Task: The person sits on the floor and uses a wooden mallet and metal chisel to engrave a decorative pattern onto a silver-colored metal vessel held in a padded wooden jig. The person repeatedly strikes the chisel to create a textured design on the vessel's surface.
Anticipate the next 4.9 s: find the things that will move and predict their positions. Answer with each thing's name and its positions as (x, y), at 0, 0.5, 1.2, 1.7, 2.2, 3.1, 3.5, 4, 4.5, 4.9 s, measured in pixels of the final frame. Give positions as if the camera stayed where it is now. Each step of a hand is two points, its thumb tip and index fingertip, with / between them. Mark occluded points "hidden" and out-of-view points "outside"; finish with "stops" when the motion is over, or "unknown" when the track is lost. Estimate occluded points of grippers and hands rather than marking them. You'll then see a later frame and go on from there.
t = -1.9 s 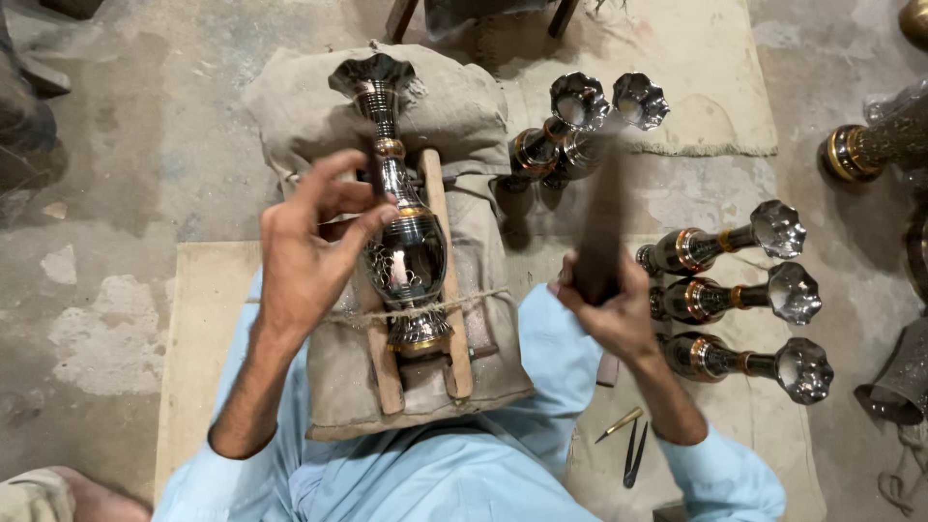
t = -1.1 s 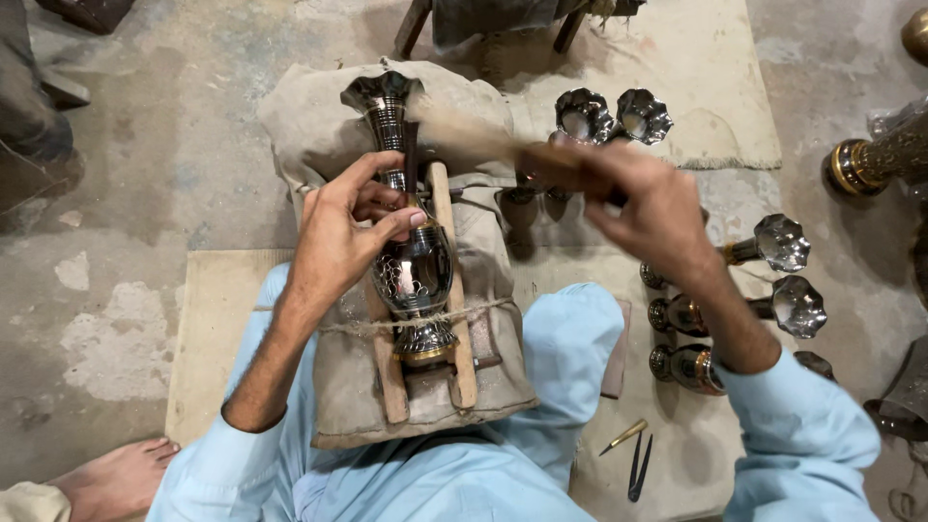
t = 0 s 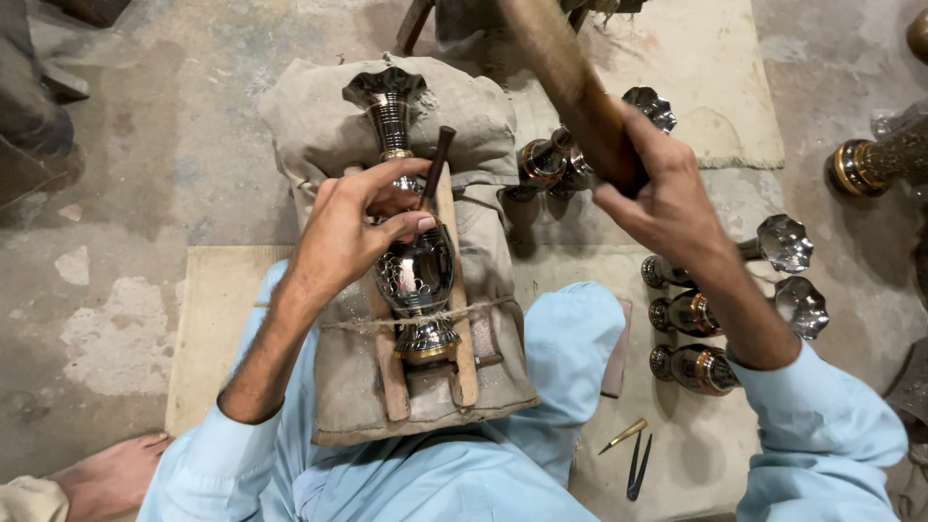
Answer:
wooden mallet stick: (577, 90) (566, 179) (568, 213) (614, 161) (593, 96) (482, 22) (458, 41) (522, 57) (525, 68) (524, 58)
dark metal chisel: (435, 168) (452, 186) (449, 179) (461, 188) (426, 165) (356, 174) (351, 180) (376, 166) stops
left hand: (430, 220)/(430, 164) (433, 230)/(445, 170) (433, 220)/(451, 163) (434, 227)/(459, 173) (421, 220)/(420, 162) (394, 216)/(358, 178) (394, 222)/(350, 183) (407, 213)/(376, 169) (410, 212)/(383, 167) (411, 213)/(374, 171)
right hand: (605, 183)/(587, 106) (602, 232)/(606, 159) (591, 264)/(588, 202) (602, 237)/(607, 174) (607, 174)/(587, 104) (499, 51)/(464, 12) (506, 61)/(454, 8) (563, 77)/(517, 42) (570, 88)/(509, 28) (558, 81)/(510, 26)

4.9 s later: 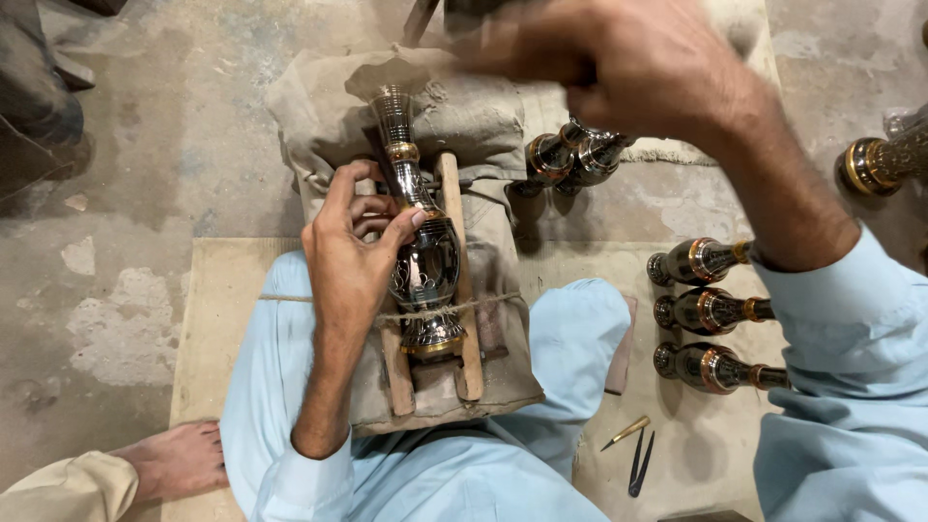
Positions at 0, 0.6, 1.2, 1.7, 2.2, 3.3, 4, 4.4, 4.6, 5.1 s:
wooden mallet stick: (536, 55) (541, 75) (519, 46) (538, 59) (567, 94) (579, 211) (569, 214) (538, 225) (574, 189) (580, 135)
dark metal chisel: (386, 168) (384, 168) (380, 166) (406, 158) (440, 160) (494, 206) (487, 204) (422, 168) (432, 170) (431, 166)
left hand: (418, 212)/(380, 169) (419, 208)/(381, 168) (414, 203)/(380, 165) (430, 203)/(396, 149) (442, 213)/(430, 154) (460, 241)/(490, 193) (452, 237)/(481, 187) (423, 219)/(416, 156) (426, 222)/(423, 159) (429, 221)/(422, 161)
right hand: (570, 79)/(522, 22) (592, 86)/(522, 35) (586, 69)/outside (595, 82)/(527, 19) (606, 161)/(580, 88) (599, 254)/(611, 206) (591, 250)/(601, 203) (584, 262)/(559, 206) (599, 223)/(572, 169) (625, 170)/(583, 103)

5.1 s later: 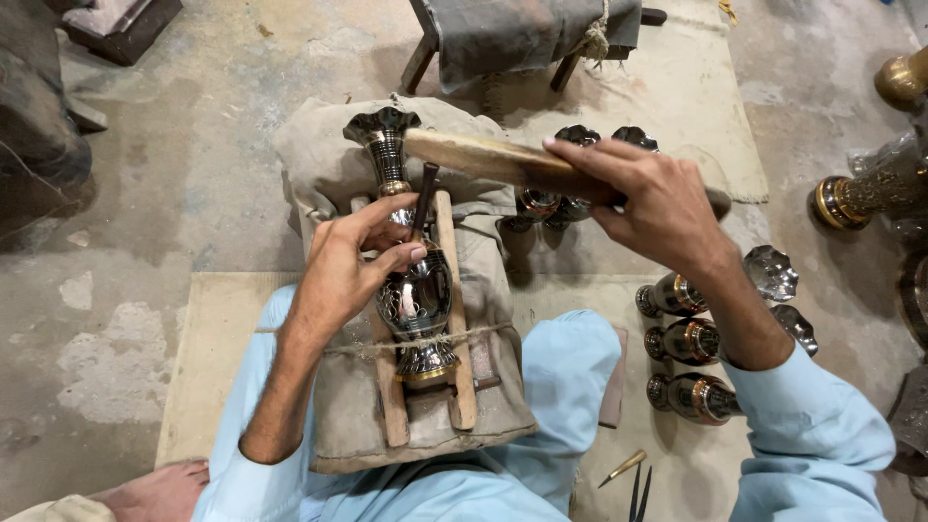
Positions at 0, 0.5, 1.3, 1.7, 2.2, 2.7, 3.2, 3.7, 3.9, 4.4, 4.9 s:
wooden mallet stick: (558, 171) (540, 142) (475, 101) (531, 143) (548, 167) (544, 153) (544, 169) (622, 242) (590, 265) (592, 262) (548, 256)
dark metal chisel: (423, 200) (405, 204) (367, 219) (391, 221) (394, 208) (403, 207) (435, 218) (473, 249) (478, 263) (418, 221) (405, 198)
left hand: (421, 250)/(415, 196) (415, 252)/(395, 195) (405, 253)/(364, 216) (412, 258)/(383, 214) (414, 250)/(389, 206) (420, 253)/(395, 200) (428, 260)/(430, 203) (445, 282)/(476, 232) (444, 289)/(479, 246) (413, 244)/(423, 195) (413, 238)/(400, 185)
right hand: (601, 202)/(559, 143) (566, 155)/(522, 106) (550, 126)/(466, 73) (569, 163)/(508, 103) (571, 175)/(527, 139) (568, 174)/(519, 112) (582, 209)/(562, 149) (583, 275)/(602, 227) (586, 283)/(597, 253) (570, 295)/(588, 259) (537, 320)/(545, 286)

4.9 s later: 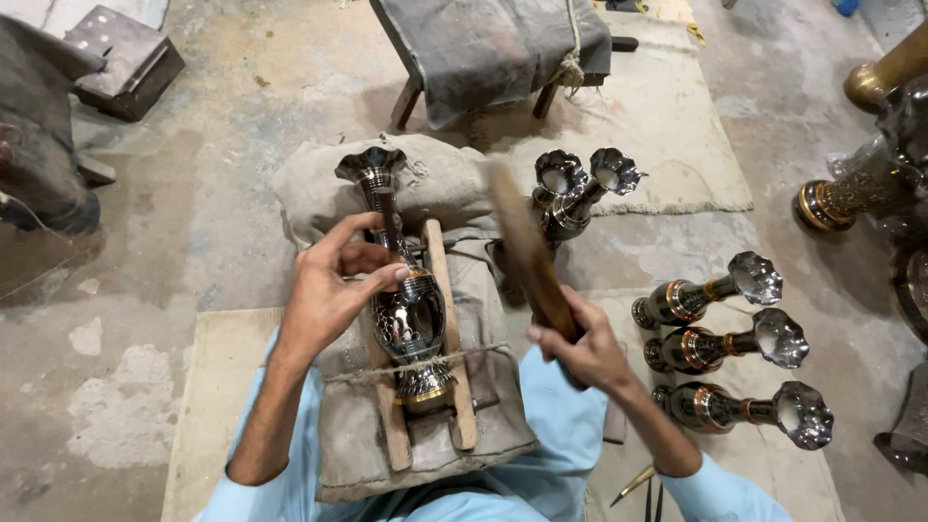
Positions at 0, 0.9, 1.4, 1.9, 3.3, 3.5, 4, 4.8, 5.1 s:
wooden mallet stick: (536, 273) (516, 305) (557, 218) (540, 244) (545, 252) (533, 302) (547, 257) (549, 169) (537, 275)
dark metal chisel: (390, 229) (456, 224) (455, 224) (456, 230) (458, 230) (460, 235) (463, 241) (429, 221) (454, 238)
left hand: (400, 266)/(386, 217) (445, 261)/(453, 216) (447, 262)/(453, 218) (442, 263)/(450, 221) (444, 268)/(450, 227) (446, 268)/(460, 223) (441, 274)/(462, 229) (431, 269)/(422, 220) (442, 277)/(451, 230)
right hand: (531, 336)/(536, 302) (541, 341)/(523, 286) (574, 282)/(571, 226) (572, 291)/(559, 232) (579, 307)/(565, 246) (564, 332)/(538, 275) (580, 304)/(574, 243) (579, 239)/(552, 174) (559, 312)/(538, 252)

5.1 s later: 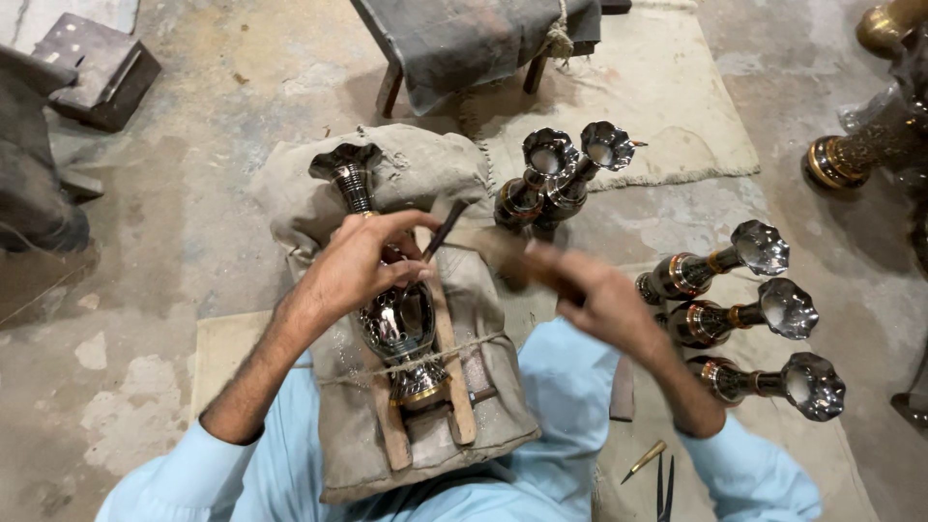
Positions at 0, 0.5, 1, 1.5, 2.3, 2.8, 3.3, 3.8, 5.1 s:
wooden mallet stick: (534, 264) (557, 250) (588, 286) (577, 332) (565, 222) (528, 158) (494, 149) (530, 216) (559, 273)
dark metal chisel: (442, 232) (456, 238) (468, 263) (474, 294) (436, 244) (410, 229) (383, 232) (416, 241) (457, 278)
left hand: (432, 273)/(438, 224) (440, 275)/(453, 225) (435, 288)/(464, 254) (438, 301)/(469, 280) (421, 277)/(431, 231) (409, 275)/(402, 226) (401, 275)/(376, 226) (420, 277)/(412, 224) (427, 300)/(453, 262)
right hand: (559, 301)/(533, 240) (577, 299)/(577, 237) (555, 328)/(576, 286) (553, 337)/(573, 314) (565, 278)/(561, 208) (558, 214)/(530, 147) (551, 191)/(505, 132) (573, 266)/(536, 197) (557, 314)/(569, 283)

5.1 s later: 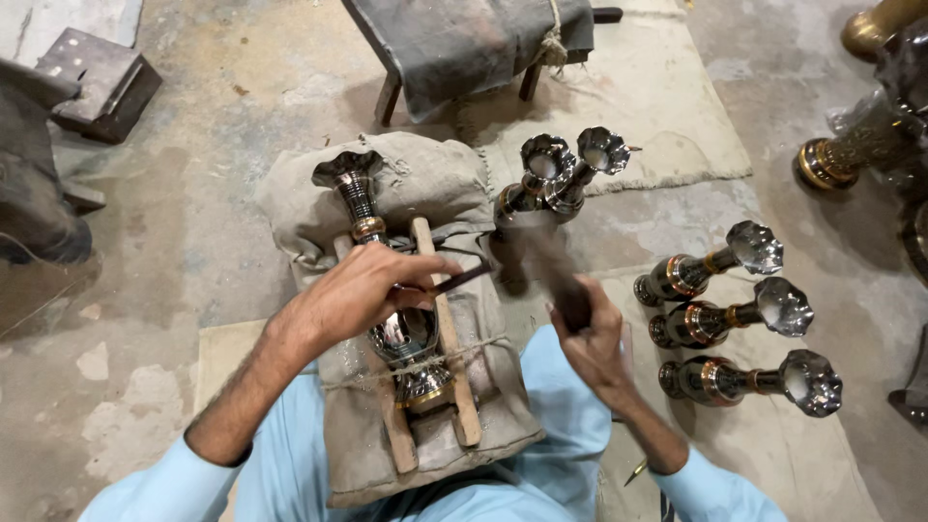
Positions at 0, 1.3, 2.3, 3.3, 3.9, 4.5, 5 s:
wooden mallet stick: (557, 276) (562, 174) (440, 169) (543, 203) (539, 211) (525, 241) (546, 276)
dark metal chisel: (460, 280) (408, 252) (361, 261) (426, 247) (424, 254) (437, 262) (455, 296)
left hand: (430, 302)/(455, 265) (406, 294)/(403, 242) (391, 292)/(359, 259) (419, 288)/(420, 239) (415, 291)/(416, 241) (419, 302)/(430, 254) (419, 322)/(448, 286)
right hand: (556, 316)/(567, 286) (570, 245)/(577, 181) (501, 192)/(437, 140) (574, 253)/(562, 203) (552, 259)/(545, 213) (559, 270)/(556, 238) (552, 308)/(556, 287)

